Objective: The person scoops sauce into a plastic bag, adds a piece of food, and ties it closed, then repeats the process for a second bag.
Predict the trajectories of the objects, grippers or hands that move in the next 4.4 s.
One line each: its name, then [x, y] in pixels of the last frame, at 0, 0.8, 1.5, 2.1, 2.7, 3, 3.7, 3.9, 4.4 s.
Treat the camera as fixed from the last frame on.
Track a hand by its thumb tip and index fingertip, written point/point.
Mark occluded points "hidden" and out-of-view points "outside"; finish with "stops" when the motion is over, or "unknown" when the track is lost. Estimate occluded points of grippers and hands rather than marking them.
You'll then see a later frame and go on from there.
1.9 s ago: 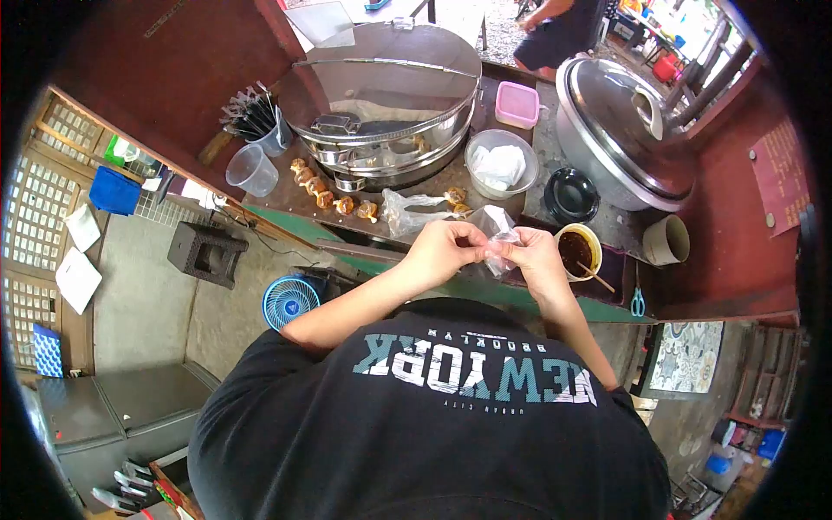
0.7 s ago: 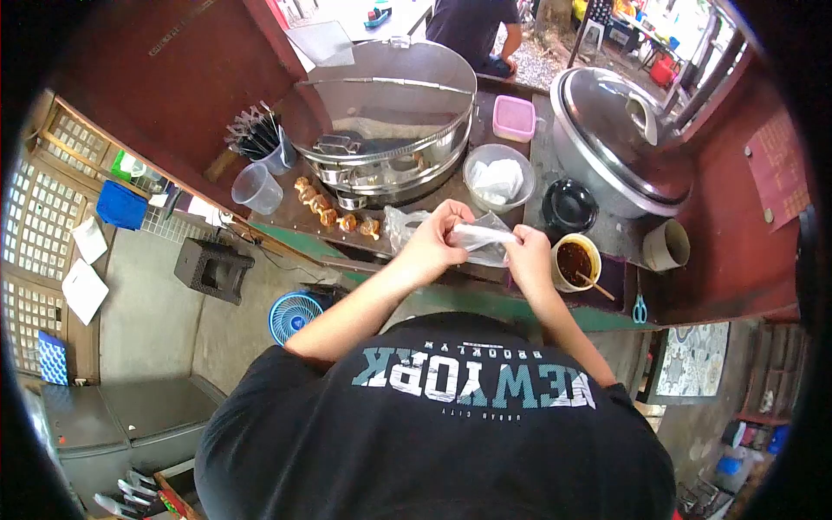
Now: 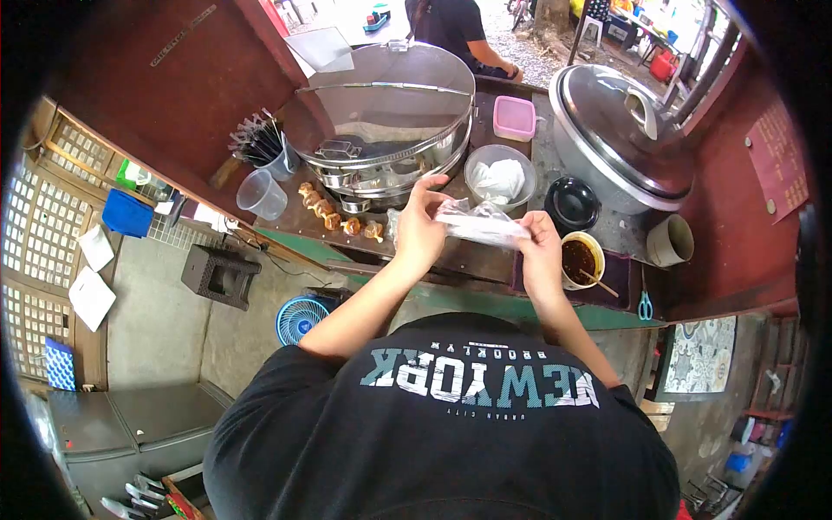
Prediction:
clear plastic bag: [481, 225] [493, 266] [487, 259] [480, 231] [494, 257] [506, 259] [527, 265] stops
left hand: [450, 212]/[444, 183] [491, 248]/[498, 209] [497, 234]/[506, 231] [467, 205]/[490, 201] [510, 258]/[520, 240] [515, 245]/[529, 243] [529, 244]/[541, 244] [531, 246]/[543, 245] [538, 247]/[549, 245]
right hand: [512, 236]/[521, 222] [511, 251]/[517, 250] [485, 268]/[494, 220] [494, 285]/[499, 258] [510, 270]/[511, 263] [523, 278]/[521, 262] [614, 275]/[606, 273] [614, 274]/[611, 273] [613, 279]/[611, 280]

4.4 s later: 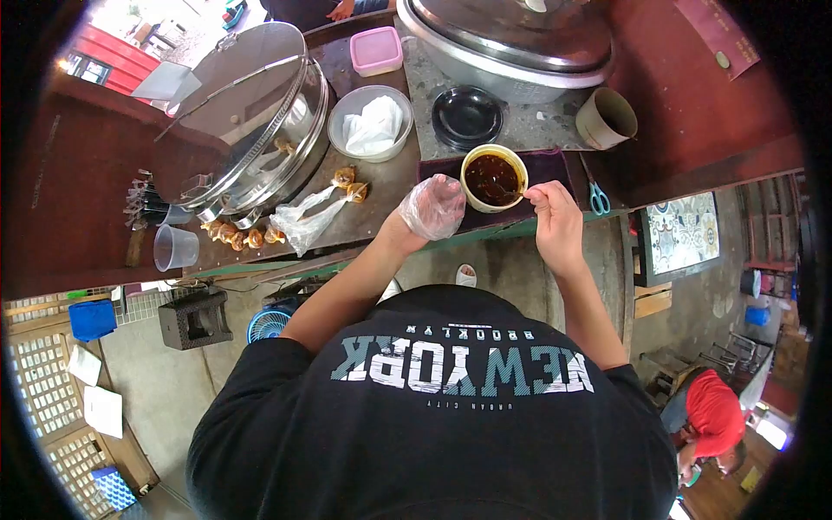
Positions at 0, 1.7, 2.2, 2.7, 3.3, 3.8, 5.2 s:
long gold spoon: [515, 192] [511, 190] [512, 190] [499, 186] [470, 204] [504, 176] [507, 190]
right hand: [534, 193]/[533, 193] [563, 195]/[548, 195] [564, 196]/[549, 196] [558, 192]/[541, 192] [495, 222]/[495, 217] [563, 188]/[547, 185] [559, 200]/[544, 198]

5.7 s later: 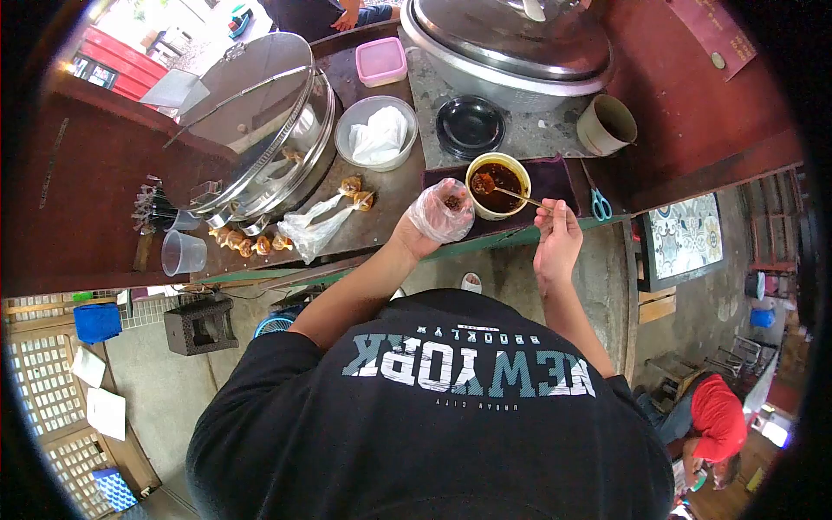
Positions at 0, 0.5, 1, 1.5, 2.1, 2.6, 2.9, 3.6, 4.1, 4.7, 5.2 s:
long gold spoon: [511, 194] [481, 206] [498, 193] [506, 197] [513, 196] [491, 200] [481, 203] [511, 189] [510, 200] [513, 196] [497, 195]
right hand: [563, 203]/[548, 202] [517, 220]/[510, 219] [557, 200]/[540, 200] [547, 202]/[533, 203] [562, 205]/[548, 203] [541, 204]/[525, 205] [525, 213]/[513, 213] [562, 199]/[546, 197] [552, 204]/[538, 204] [563, 204]/[548, 203] [552, 200]/[533, 199]

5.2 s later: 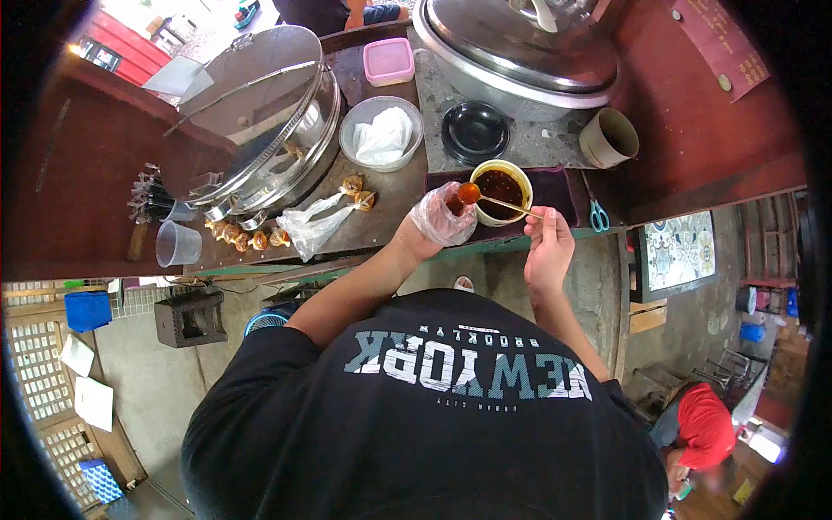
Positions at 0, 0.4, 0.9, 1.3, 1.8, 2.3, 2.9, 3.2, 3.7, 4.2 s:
clear plastic bag: [445, 216] [444, 216] [443, 217] [444, 215] [411, 210] [363, 208] [373, 192] [379, 167] [374, 173] [338, 187]
long gold spoon: [501, 203] [490, 206] [496, 203] [514, 206] [527, 226] stops
left hand: [441, 195]/[456, 188] [443, 190]/[458, 190] [442, 191]/[456, 190] [436, 189]/[455, 189] [396, 183]/[414, 177] [364, 219]/[375, 191] [369, 195]/[368, 173] [390, 169]/[396, 137] [382, 198]/[389, 197] [211, 180]/[210, 119]
right hand: [554, 211]/[535, 209] [536, 223]/[524, 221] [549, 215]/[533, 215] [539, 211]/[534, 211] [438, 239]/[427, 240] [397, 190]/[389, 194] [401, 188]/[400, 160] [355, 194]/[359, 189] [363, 198]/[371, 216] [366, 229]/[392, 252]

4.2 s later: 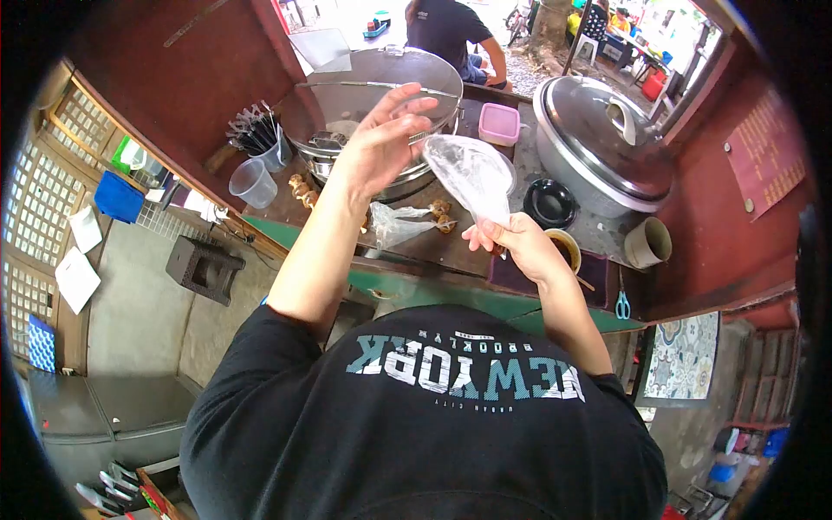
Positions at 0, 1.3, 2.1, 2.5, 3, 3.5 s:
clear plastic bag: [476, 186] [472, 193] [474, 181] [440, 174] [455, 201] [441, 270]
left hand: [407, 125]/[418, 87] [464, 231]/[498, 198] [484, 181]/[490, 194] [449, 162]/[459, 166] [450, 217]/[465, 174] [441, 224]/[462, 239]
right hand: [484, 223]/[490, 250] [481, 239]/[488, 266] [473, 202]/[475, 232] [467, 212]/[472, 244] [475, 215]/[478, 243] [467, 256]/[469, 259]

